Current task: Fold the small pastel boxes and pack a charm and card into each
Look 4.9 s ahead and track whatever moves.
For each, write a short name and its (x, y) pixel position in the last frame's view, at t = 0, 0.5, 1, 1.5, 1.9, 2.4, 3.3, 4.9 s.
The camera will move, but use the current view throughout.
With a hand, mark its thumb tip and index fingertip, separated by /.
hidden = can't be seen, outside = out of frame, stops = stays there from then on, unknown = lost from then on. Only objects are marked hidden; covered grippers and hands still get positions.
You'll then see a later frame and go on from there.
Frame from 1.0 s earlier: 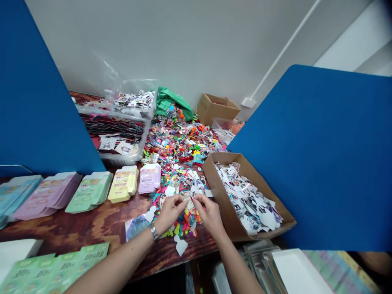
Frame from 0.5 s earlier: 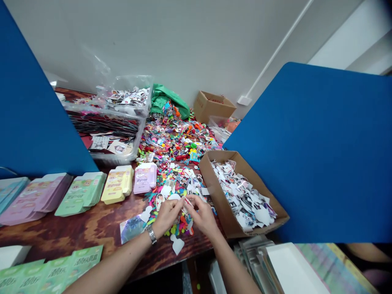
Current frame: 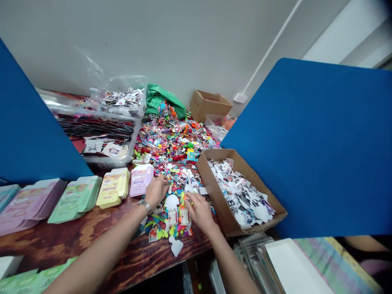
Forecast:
handful of white picture cutouts: hidden hidden hidden hidden hidden (242, 172) (204, 175) (195, 216)
left hand: (168, 186)/(167, 180) (173, 183)/(169, 175) (165, 198)/(163, 189) (179, 205)/(176, 196) (192, 208)/(190, 199) (203, 206)/(203, 199) (186, 174)/(182, 177) (189, 195)/(189, 190)
right hand: (187, 200)/(183, 194) (205, 184)/(201, 177) (225, 201)/(220, 185) (225, 201)/(217, 181) (228, 193)/(223, 188) (246, 176)/(243, 170) (209, 171)/(209, 163) (205, 194)/(199, 190)

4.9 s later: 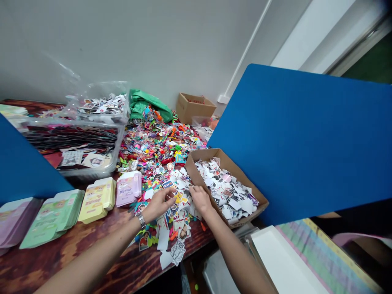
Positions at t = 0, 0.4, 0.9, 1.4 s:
left hand: (177, 197)/(177, 193) (176, 206)/(179, 200) (176, 208)/(180, 202) (176, 211)/(180, 202)
right hand: (193, 194)/(187, 192) (223, 183)/(219, 179) (244, 185)/(239, 183) (185, 193)/(181, 181)

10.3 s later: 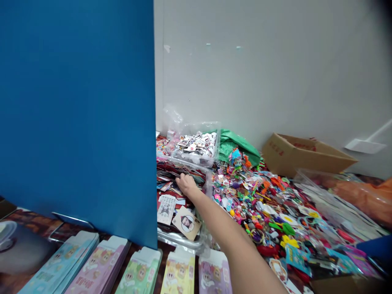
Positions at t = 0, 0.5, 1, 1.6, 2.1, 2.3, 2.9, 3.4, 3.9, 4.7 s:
stack of dark red cards: hidden (172, 171) (195, 179) hidden outside hidden hidden hidden hidden hidden
right hand: (178, 183)/(179, 182) (183, 179)/(178, 177) (200, 190)/(201, 185) outside outside outside outside outside outside unknown

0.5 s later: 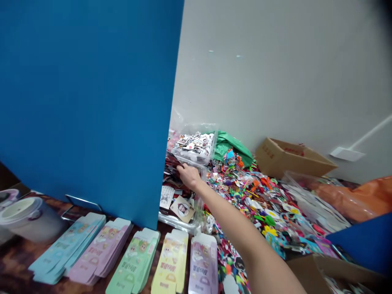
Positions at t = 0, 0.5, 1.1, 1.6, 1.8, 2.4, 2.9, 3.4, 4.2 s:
stack of dark red cards: (173, 164) (193, 168) outside outside outside outside outside outside outside
right hand: (182, 172)/(178, 170) (196, 179)/(197, 176) outside outside outside outside outside outside outside

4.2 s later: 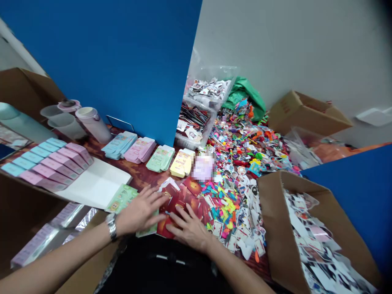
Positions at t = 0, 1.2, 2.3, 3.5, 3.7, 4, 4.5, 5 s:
small green pastel box: hidden hidden (166, 157) (181, 188) (181, 188) (186, 190) (169, 185) (168, 185)
stack of dark red cards: (179, 203) (157, 194) (154, 186) stops
left hand: (163, 215)/(169, 198) (136, 229)/(148, 209) (173, 166)/(160, 145) (180, 195)/(180, 172) (180, 194)/(177, 169) (181, 194)/(184, 170) (180, 199)/(173, 168) (174, 195)/(168, 175)
right hand: (176, 237)/(168, 226) (176, 218)/(170, 207) (182, 191)/(178, 178) (185, 184)/(184, 180) (187, 188)/(182, 179) (189, 190)/(189, 176) (175, 220)/(171, 200) (203, 189)/(200, 186)

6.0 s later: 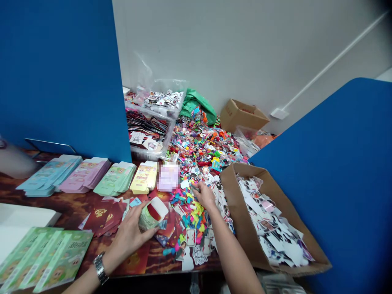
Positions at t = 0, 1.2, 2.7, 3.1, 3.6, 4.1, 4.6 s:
small green pastel box: (152, 216) (160, 207) (151, 196) (152, 206) (148, 206) (145, 209) (144, 211)
single dark red card: (154, 212) (164, 205) (156, 193) hidden hidden hidden hidden
small blue charm: (192, 187) (162, 201) hidden hidden hidden hidden hidden
left hand: (154, 223)/(150, 202) (163, 215)/(157, 194) (158, 203)/(148, 183) (156, 212)/(153, 189) (153, 212)/(143, 187) (152, 214)/(141, 188) (149, 217)/(137, 190)
right hand: (193, 189)/(195, 189) (191, 166)/(190, 163) (164, 188)/(156, 182) (162, 198)/(159, 185) (159, 203)/(156, 197) (156, 205)/(147, 200) (153, 212)/(142, 201)

